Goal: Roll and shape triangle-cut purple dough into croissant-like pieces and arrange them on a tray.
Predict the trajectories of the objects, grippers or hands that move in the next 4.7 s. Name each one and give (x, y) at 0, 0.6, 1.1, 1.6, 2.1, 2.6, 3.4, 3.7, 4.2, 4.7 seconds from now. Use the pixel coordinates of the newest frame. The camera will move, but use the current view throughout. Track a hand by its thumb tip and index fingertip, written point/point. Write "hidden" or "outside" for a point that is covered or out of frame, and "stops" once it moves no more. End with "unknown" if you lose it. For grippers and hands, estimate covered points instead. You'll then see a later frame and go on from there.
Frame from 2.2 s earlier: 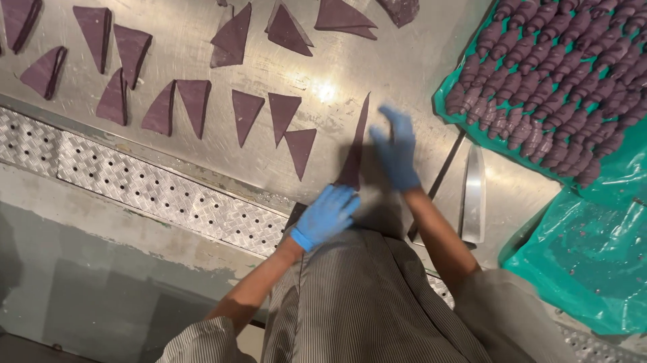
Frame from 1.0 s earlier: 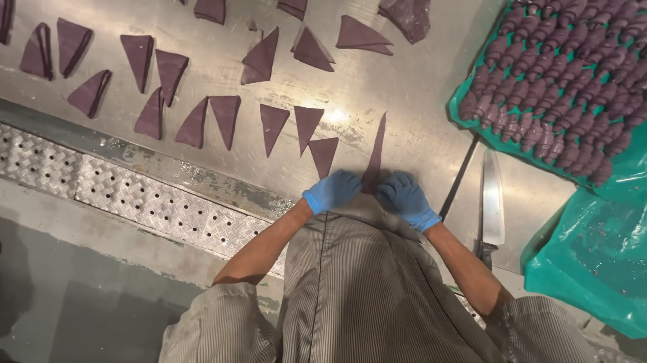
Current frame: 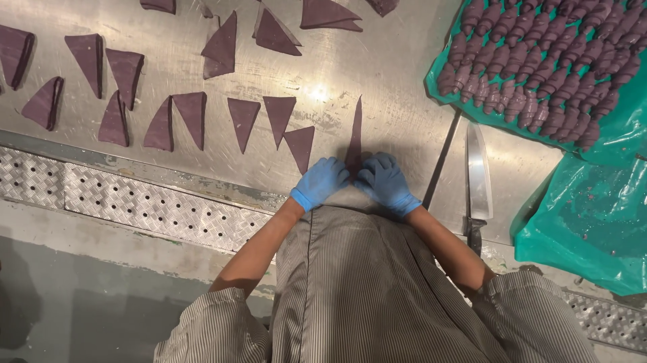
purple dough piece: (354, 154) (356, 155) (357, 150) (354, 150) (355, 143) (357, 127) (398, 147) (413, 156) (447, 168) (454, 176)
left hand: (343, 182)/(343, 177) (348, 178)/(343, 172) (348, 180)/(349, 172) (347, 176)/(349, 166) (350, 169)/(351, 156) (355, 161)/(363, 139) (372, 149)/(381, 133) (383, 153)/(394, 131) (399, 156)/(413, 130) (402, 160)/(417, 143)
right hand: (357, 186)/(362, 175) (357, 185)/(362, 177) (356, 180)/(357, 174) (354, 177)/(356, 166) (354, 169)/(357, 159) (357, 162)/(364, 146) (384, 152)/(395, 112) (393, 154)/(410, 107) (417, 156)/(436, 104) (426, 155)/(442, 104)

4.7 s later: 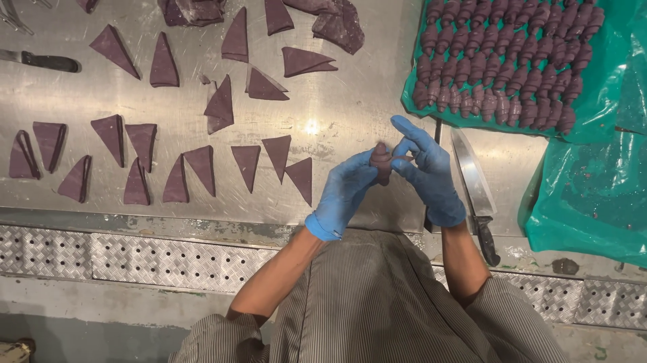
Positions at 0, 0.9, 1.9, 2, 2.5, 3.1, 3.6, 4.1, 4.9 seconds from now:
purple dough piece: (381, 163) (427, 138) outside outside outside stops
purple dough piece: (305, 64) (305, 64) (305, 64) (305, 64) (305, 64) (300, 41) (329, 64) (358, 114) (363, 114)
purple dough triangle: (305, 61) (305, 61) (305, 61) (305, 61) (305, 61) (301, 37) (330, 60) (360, 110) (376, 126)
left hand: (373, 173)/(384, 156) (407, 163)/(413, 139) (347, 124)/(342, 118) (321, 140)/(316, 135) (321, 110)/(320, 110) (299, 40)/(280, 32) (331, 53)/(328, 51) (362, 144)/(361, 101) (361, 135)/(367, 95)
right hand: (393, 165)/(398, 122) (423, 152)/(432, 119) outside outside outside (451, 120)/(456, 110) (359, 124)/(364, 108) (360, 131)/(372, 111) (389, 139)/(382, 112)

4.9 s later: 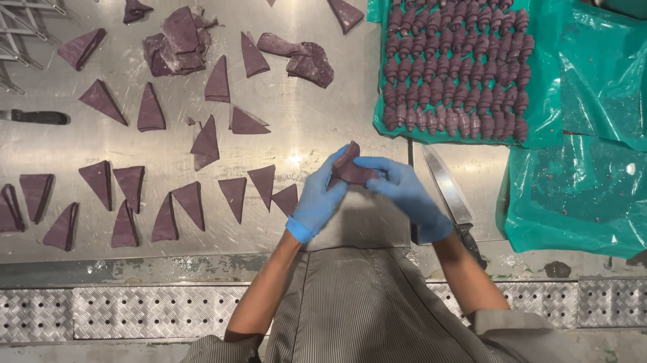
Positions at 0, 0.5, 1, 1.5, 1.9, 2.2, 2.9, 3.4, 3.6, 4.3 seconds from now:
purple dough piece: (345, 161) (340, 193) (328, 220) (315, 206) (335, 185) (347, 193) (347, 221) (341, 214) (341, 215) (340, 193)
purple dough triangle: (358, 173) (343, 195) (359, 221) (367, 103) (352, 99) stops
left hand: (345, 182)/(346, 144) (339, 194)/(343, 182) (324, 218)/(325, 213) (315, 199)/(320, 193) (324, 186)/(318, 166) (332, 194)/(332, 182) (343, 241)/(340, 239) (368, 256)/(354, 223) (369, 252)/(353, 220) (373, 250)/(356, 220)
right hand: (373, 183)/(362, 158) (357, 209)/(362, 169) (363, 219)/(349, 214) (372, 91)/(369, 81) (372, 195)/(352, 214) (360, 189)/(345, 186) (341, 208)/(335, 210) (339, 208)/(333, 209) (337, 208)/(332, 210) (322, 142)/(318, 150)

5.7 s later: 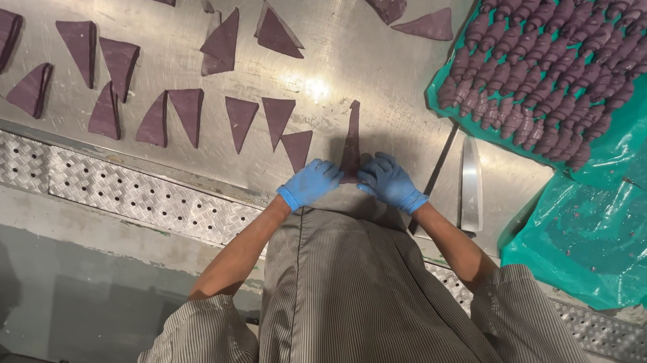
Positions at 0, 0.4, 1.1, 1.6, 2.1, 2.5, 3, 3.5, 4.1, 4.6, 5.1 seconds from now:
purple dough piece: (351, 156) (351, 156) (353, 153) (352, 150) (354, 150) (353, 147) (354, 143) (354, 135) (358, 132) (366, 146) (383, 165)
left hand: (333, 186)/(339, 174) (338, 174)/(339, 170) (351, 180)/(343, 167) (346, 182)/(345, 169) (347, 178)/(347, 167) (344, 170)/(347, 161) (350, 165)/(351, 149) (350, 158)/(351, 139) (359, 143)/(361, 122) (357, 155)/(368, 144) (375, 179)/(388, 160)
right hand: (360, 188)/(361, 173) (357, 182)/(360, 171) (353, 181)/(362, 165) (353, 180)/(359, 165) (354, 179)/(357, 169) (355, 175)/(357, 164) (355, 167)/(357, 152) (356, 158)/(357, 142) (359, 147)/(374, 115) (373, 157)/(373, 120) (392, 175)/(394, 134)

